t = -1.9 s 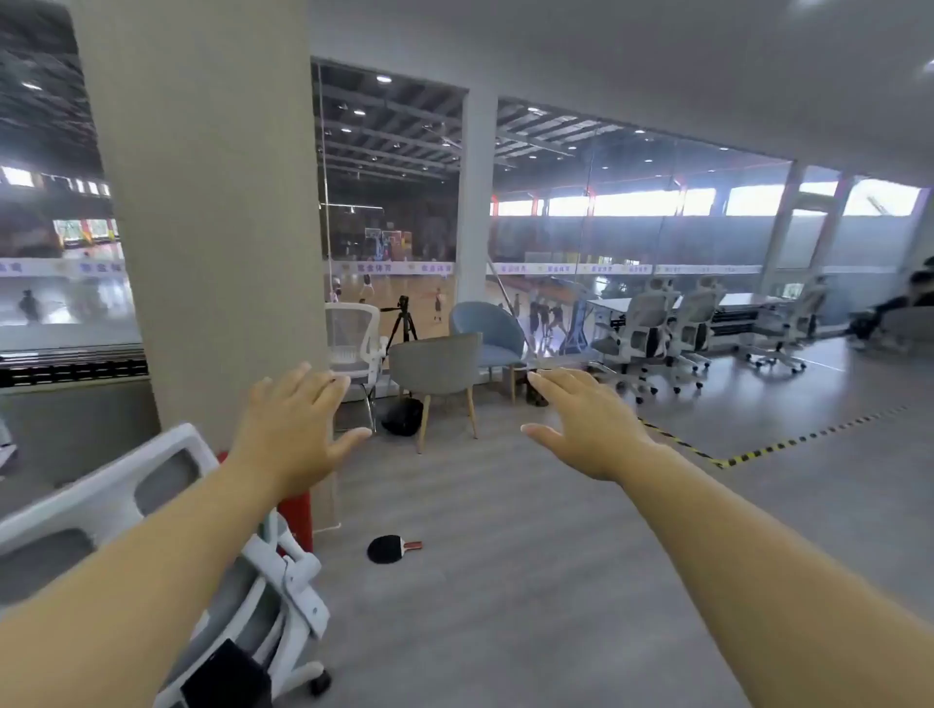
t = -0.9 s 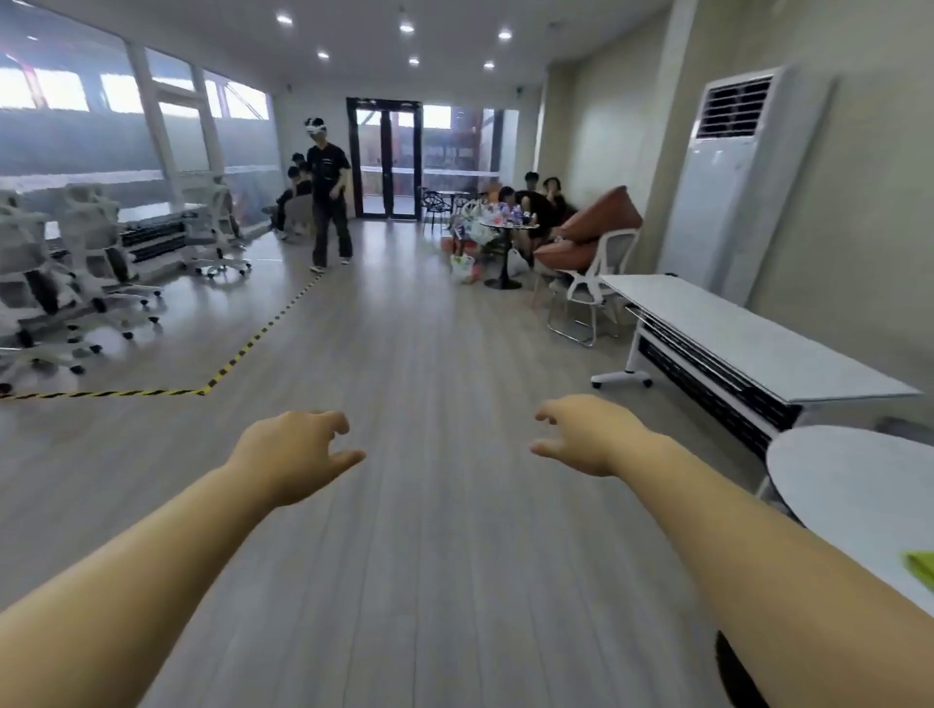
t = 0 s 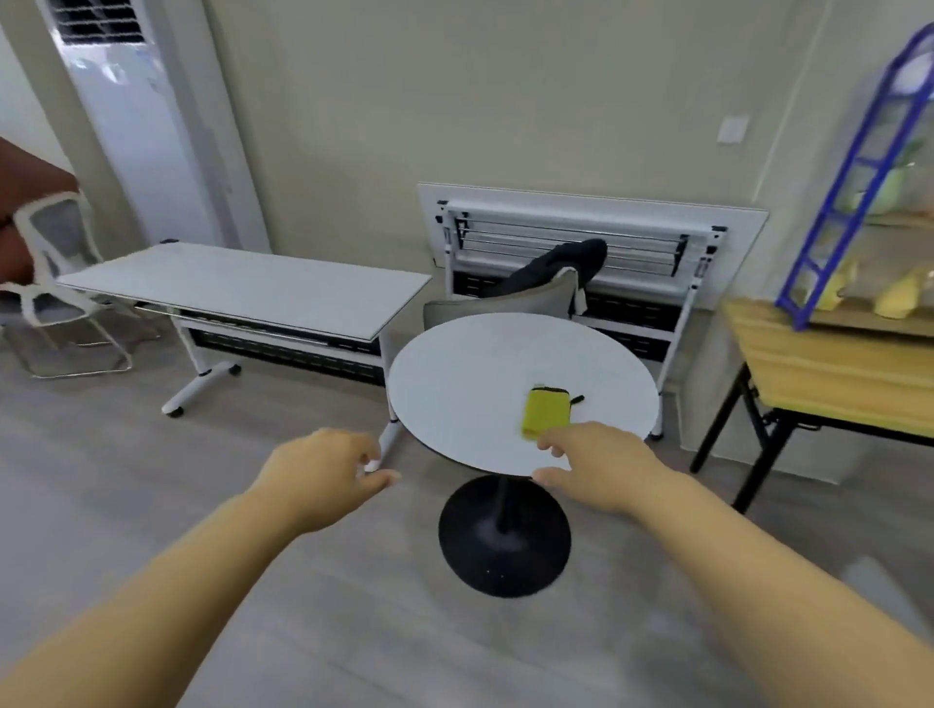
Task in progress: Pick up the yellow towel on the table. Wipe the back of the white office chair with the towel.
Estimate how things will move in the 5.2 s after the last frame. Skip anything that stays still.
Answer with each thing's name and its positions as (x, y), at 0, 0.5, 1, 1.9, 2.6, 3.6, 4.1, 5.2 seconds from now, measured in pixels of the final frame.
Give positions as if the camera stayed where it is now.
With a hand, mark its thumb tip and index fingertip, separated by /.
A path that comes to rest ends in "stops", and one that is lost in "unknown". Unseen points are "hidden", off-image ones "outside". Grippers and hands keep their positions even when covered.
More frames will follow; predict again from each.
yellow towel with black trim: (547, 412) (547, 412) (547, 412) (568, 421) (650, 487) outside hidden hidden
left hand: (402, 466)/(382, 455) (513, 412)/(502, 413) (536, 423)/(518, 424) (552, 406)/(569, 405) (656, 419)/(666, 410) outside unknown
right hand: (532, 468)/(533, 439) (595, 417)/(602, 410) (592, 415)/(600, 417) (596, 424)/(612, 409) (659, 456)/(689, 474) unknown

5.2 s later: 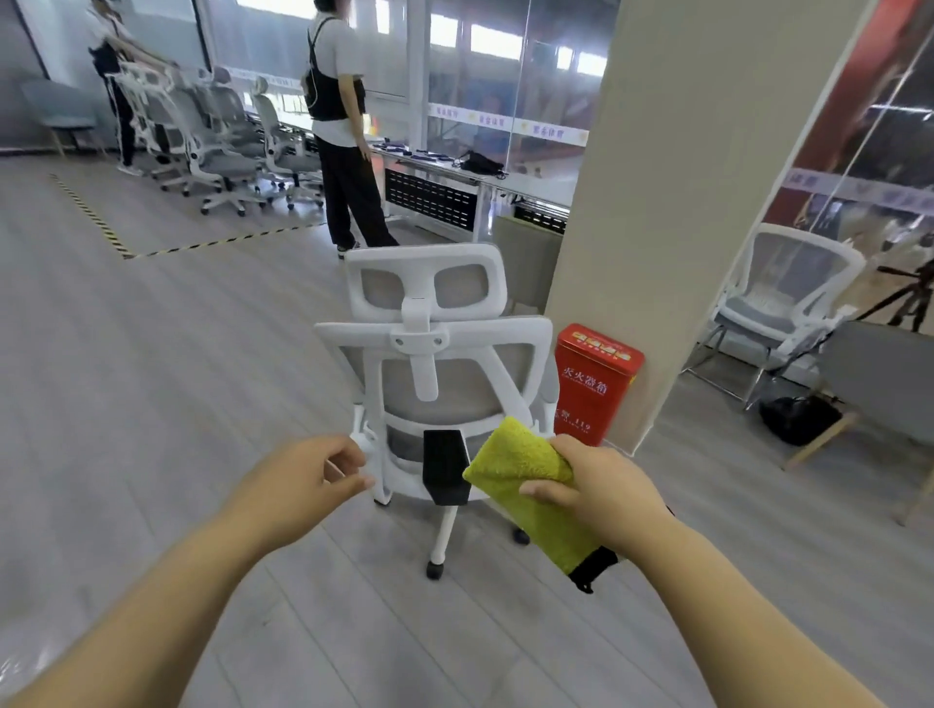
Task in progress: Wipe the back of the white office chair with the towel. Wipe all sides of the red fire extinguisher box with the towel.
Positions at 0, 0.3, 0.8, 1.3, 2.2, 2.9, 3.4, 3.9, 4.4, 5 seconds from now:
yellow towel with black trim: (537, 499) (502, 427) (461, 341) (468, 351) (560, 443) (749, 572) (859, 587) (910, 591) (910, 502) (704, 407)
white office chair with headrest: (442, 391) (442, 391) (439, 389) (440, 392) (501, 453) (670, 530) (796, 536) (860, 528) (886, 502) (886, 502)
left hand: (374, 476)/(364, 472) (372, 410)/(366, 407) (364, 334)/(364, 314) (362, 332)/(366, 324) (426, 413)/(429, 398) (600, 450)/(610, 436) (731, 446)/(741, 437) (797, 455)/(818, 438) (784, 432)/(788, 430) (625, 383)/(620, 386)
right hand: (517, 479)/(535, 454) (483, 419)/(499, 403) (469, 339)/(467, 323) (468, 335)/(476, 314) (564, 425)/(569, 393) (761, 553)/(783, 524) (886, 575)/(918, 557) outside (921, 485)/(931, 483) (699, 389)/(709, 392)

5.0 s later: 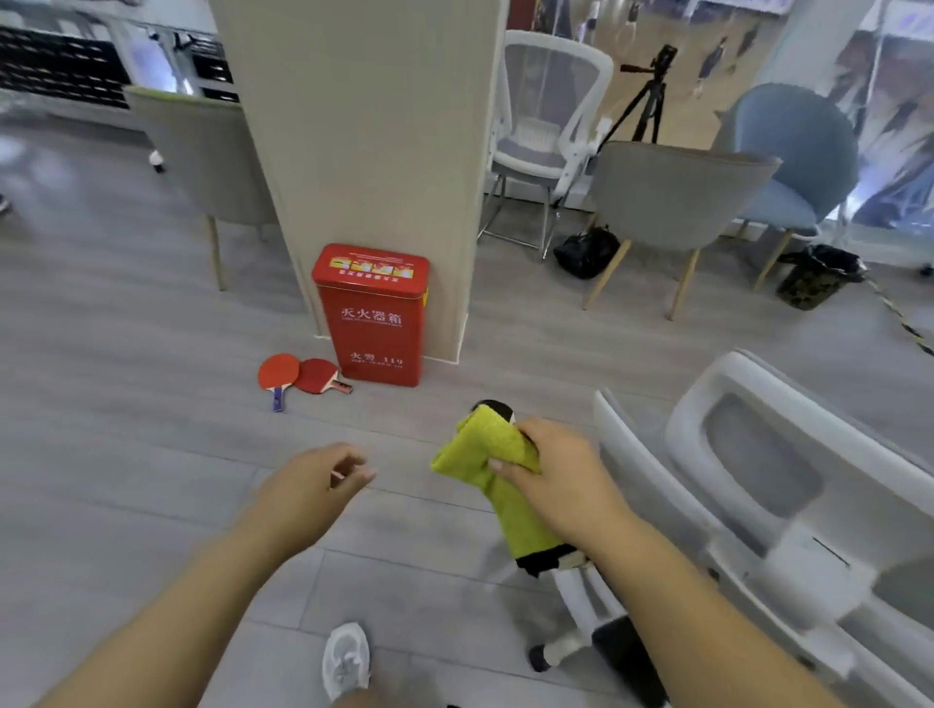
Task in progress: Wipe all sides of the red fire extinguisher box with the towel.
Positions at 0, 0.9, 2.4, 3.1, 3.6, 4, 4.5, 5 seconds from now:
yellow towel with black trim: (504, 485) (406, 302) (383, 279) (396, 256) (376, 279) (375, 261) (369, 255) (365, 276)
left hand: (373, 467)/(370, 468) (281, 286)/(272, 290) (350, 268)/(349, 269) (349, 269)/(349, 269) (345, 267)/(343, 264) (339, 267)/(340, 269) (337, 266)/(340, 267) (329, 272)/(329, 273)
right hand: (489, 455)/(505, 443) (401, 287)/(407, 281) (375, 281)/(387, 274) (390, 253)/(399, 249) (371, 283)/(373, 272) (369, 261)/(374, 251) (365, 256)/(368, 246) (360, 278)/(364, 270)

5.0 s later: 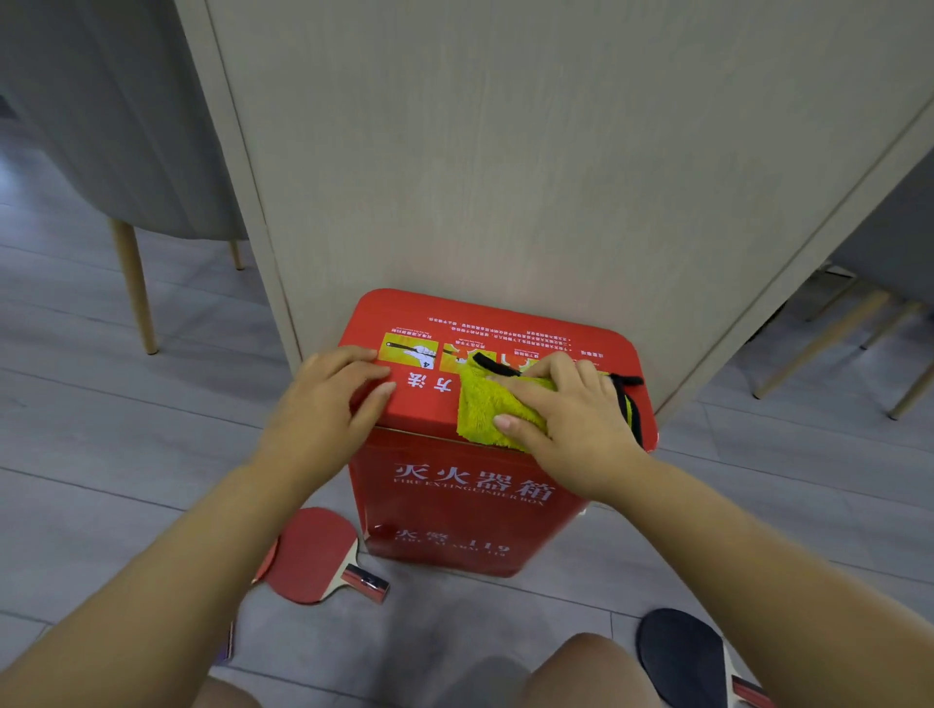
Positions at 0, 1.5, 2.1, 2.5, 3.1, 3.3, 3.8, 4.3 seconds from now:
yellow towel with black trim: (505, 400) (446, 384) (431, 300) (412, 356) (403, 311) (390, 289) (358, 320) (399, 410)
left hand: (389, 382)/(381, 376) (354, 397)/(349, 395) (355, 406)/(350, 394) (358, 407)/(349, 392) (355, 397)/(355, 394) (355, 397)/(356, 394) (360, 403)/(329, 404) (310, 408)/(319, 389)
right hand: (502, 415)/(489, 372) (435, 392)/(433, 352) (421, 297)/(432, 273) (399, 362)/(398, 327) (392, 310)/(398, 285) (377, 285)/(392, 264) (343, 324)/(351, 299) (385, 429)/(376, 391)

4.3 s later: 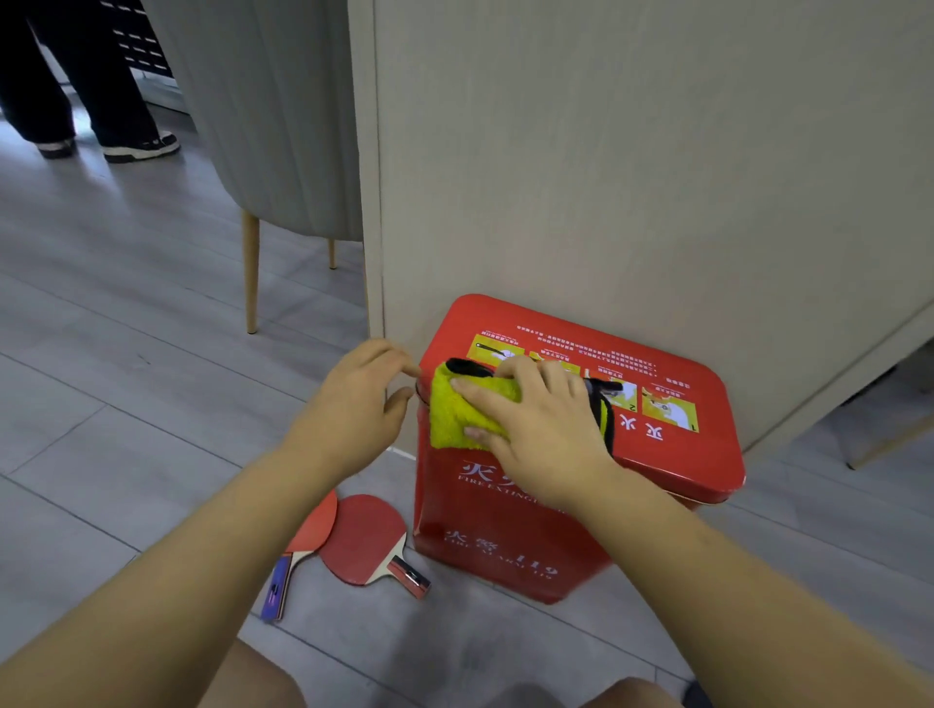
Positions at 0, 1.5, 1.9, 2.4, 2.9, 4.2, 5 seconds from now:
yellow towel with black trim: (485, 406) (588, 442) (481, 419) (513, 452) (630, 481) (455, 447) (592, 498)
left hand: (404, 391)/(414, 376) (444, 397)/(437, 365) (413, 380)/(429, 368) (435, 411)/(428, 363) (444, 419)/(427, 375) (411, 409)/(425, 373) (443, 453)/(419, 401)
right hand: (471, 421)/(465, 386) (563, 442)/(556, 409) (466, 417)/(442, 395) (494, 440)/(473, 430) (643, 492)/(625, 472) (453, 453)/(447, 436) (590, 500)/(592, 488)

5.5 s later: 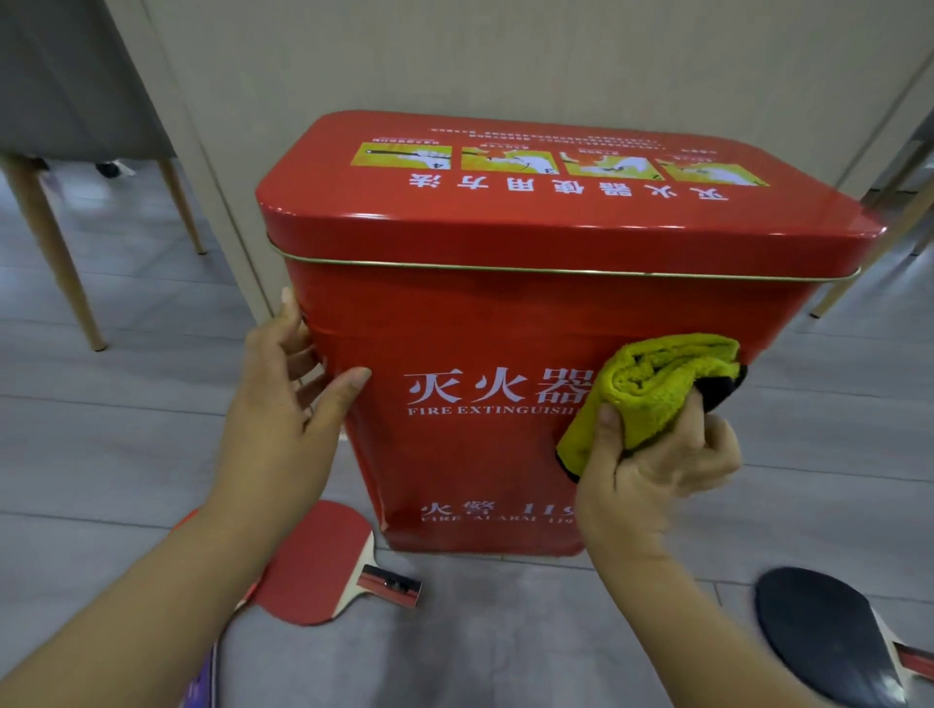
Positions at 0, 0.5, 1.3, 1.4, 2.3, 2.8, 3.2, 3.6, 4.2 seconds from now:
yellow towel with black trim: (649, 391) (414, 411) (528, 437) (562, 427) (539, 452) (380, 462) (443, 492) (550, 468) (607, 489)
left hand: (362, 372)/(301, 289) (345, 365)/(301, 310) (344, 364)/(335, 364) (341, 368)/(334, 364) (354, 388)/(343, 360) (337, 391)/(332, 361) (357, 417)/(333, 373) (369, 429)/(342, 404) (368, 430)/(342, 406)
right hand: (616, 401)/(691, 382) (426, 430)/(392, 400) (573, 446)/(512, 424) (601, 450)/(563, 416) (529, 477)/(557, 433) (417, 477)/(371, 451) (469, 507)/(410, 485) (590, 495)/(561, 453) (583, 499)/(631, 469)

